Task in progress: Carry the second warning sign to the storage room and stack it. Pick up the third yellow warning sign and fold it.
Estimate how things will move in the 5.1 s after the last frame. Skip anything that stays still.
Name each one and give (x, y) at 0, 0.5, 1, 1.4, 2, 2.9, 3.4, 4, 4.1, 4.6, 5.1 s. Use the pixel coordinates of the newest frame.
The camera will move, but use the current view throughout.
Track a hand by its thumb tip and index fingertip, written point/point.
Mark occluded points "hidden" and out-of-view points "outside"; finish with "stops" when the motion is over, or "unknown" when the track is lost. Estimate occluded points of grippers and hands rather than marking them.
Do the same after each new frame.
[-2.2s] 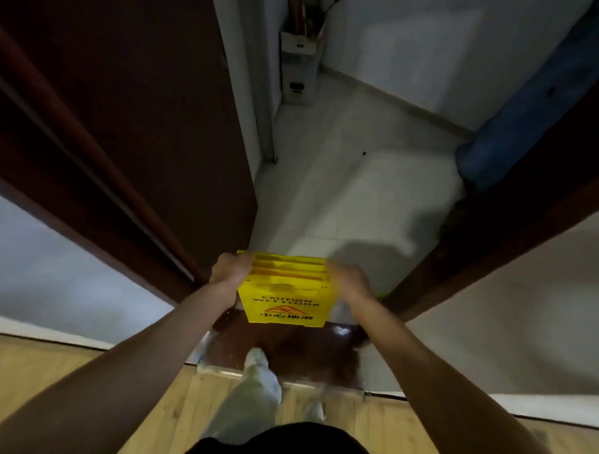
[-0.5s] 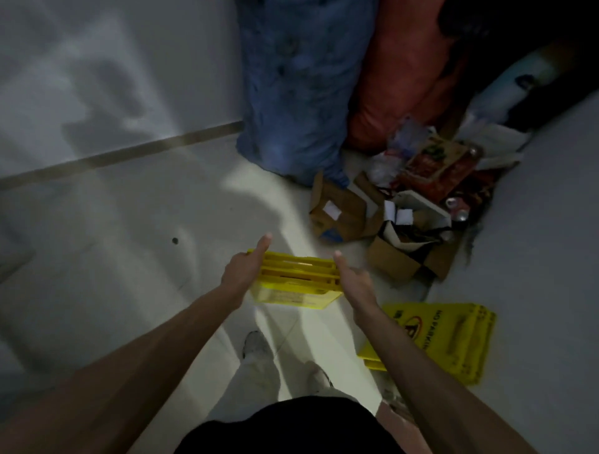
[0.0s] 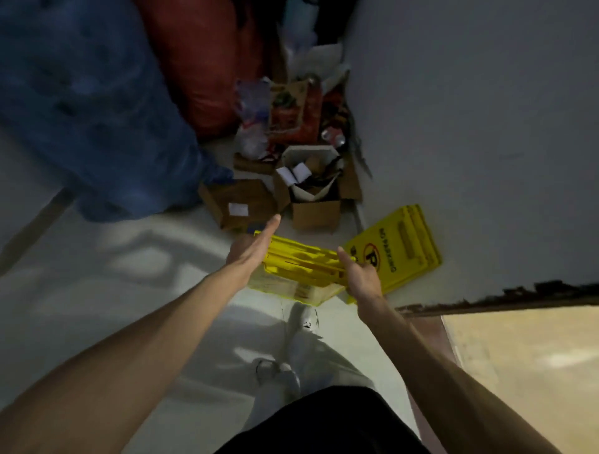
folded yellow "Caution Wet Floor" signs: (299, 270) (326, 268) (331, 270) (331, 280) (351, 279) (365, 271) (358, 273) (358, 273) (358, 273) (358, 273) hidden
left hand: (274, 216)/(261, 235) (337, 211)/(324, 220) (353, 198)/(341, 202) (362, 214)/(351, 215) (384, 211)/(371, 211) (400, 198)/(395, 197) (469, 210)/(462, 213) outside outside outside outside
right hand: (338, 246)/(346, 265) (391, 255)/(379, 266) (380, 249)/(371, 256) (376, 261)/(370, 265) (398, 259)/(390, 258) (418, 258)/(411, 257) (468, 265)/(455, 270) outside outside outside outside

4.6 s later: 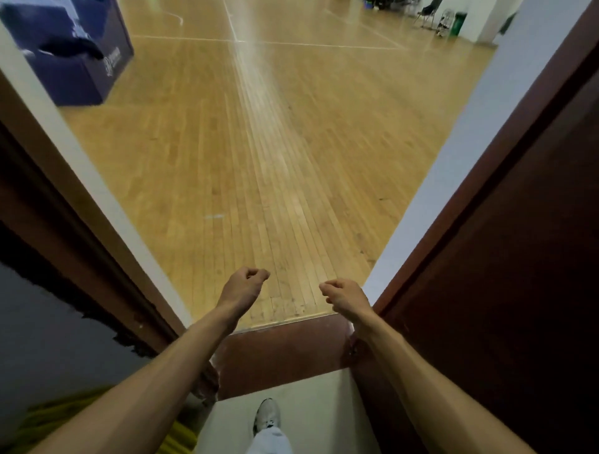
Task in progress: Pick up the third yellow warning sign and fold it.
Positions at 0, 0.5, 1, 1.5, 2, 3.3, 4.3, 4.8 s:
left hand: (266, 265)/(263, 271) (234, 184)/(237, 194) (216, 136)/(218, 145) (135, 125)/(138, 134) (38, 111)/(44, 121) outside outside outside
right hand: (319, 280)/(319, 287) (280, 196)/(281, 206) (253, 136)/(255, 140) (176, 128)/(179, 132) (83, 111)/(88, 118) outside outside outside

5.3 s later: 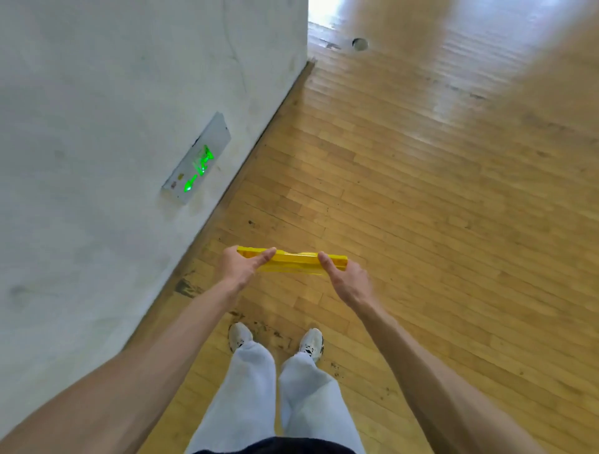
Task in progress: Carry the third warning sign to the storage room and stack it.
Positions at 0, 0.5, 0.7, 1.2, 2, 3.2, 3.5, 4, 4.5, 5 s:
yellow "Step Carefully" sign: (293, 261) (168, 337) (95, 416) outside outside outside outside outside outside outside
left hand: (274, 248)/(255, 262) (31, 414)/(46, 437) outside outside unknown
right hand: (319, 251)/(326, 269) (98, 367)/(151, 361) outside outside outside outside outside outside outside outside

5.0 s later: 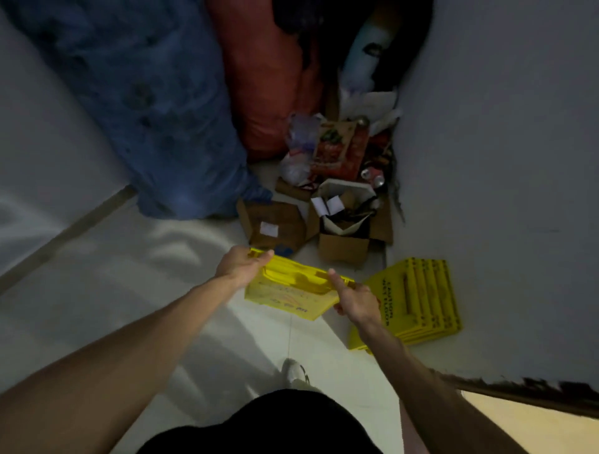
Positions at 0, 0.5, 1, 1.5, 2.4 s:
yellow "Step Carefully" sign: (295, 285) (351, 262) (359, 284) (370, 285) (389, 290)
left hand: (276, 249)/(266, 264) (347, 234)/(337, 237) (359, 259)/(347, 258) (375, 264)/(366, 262) (407, 267)/(407, 262)
right hand: (331, 265)/(332, 299) (371, 275)/(361, 295) (377, 302)/(363, 311) (383, 305)/(372, 307) (416, 313)/(403, 316)

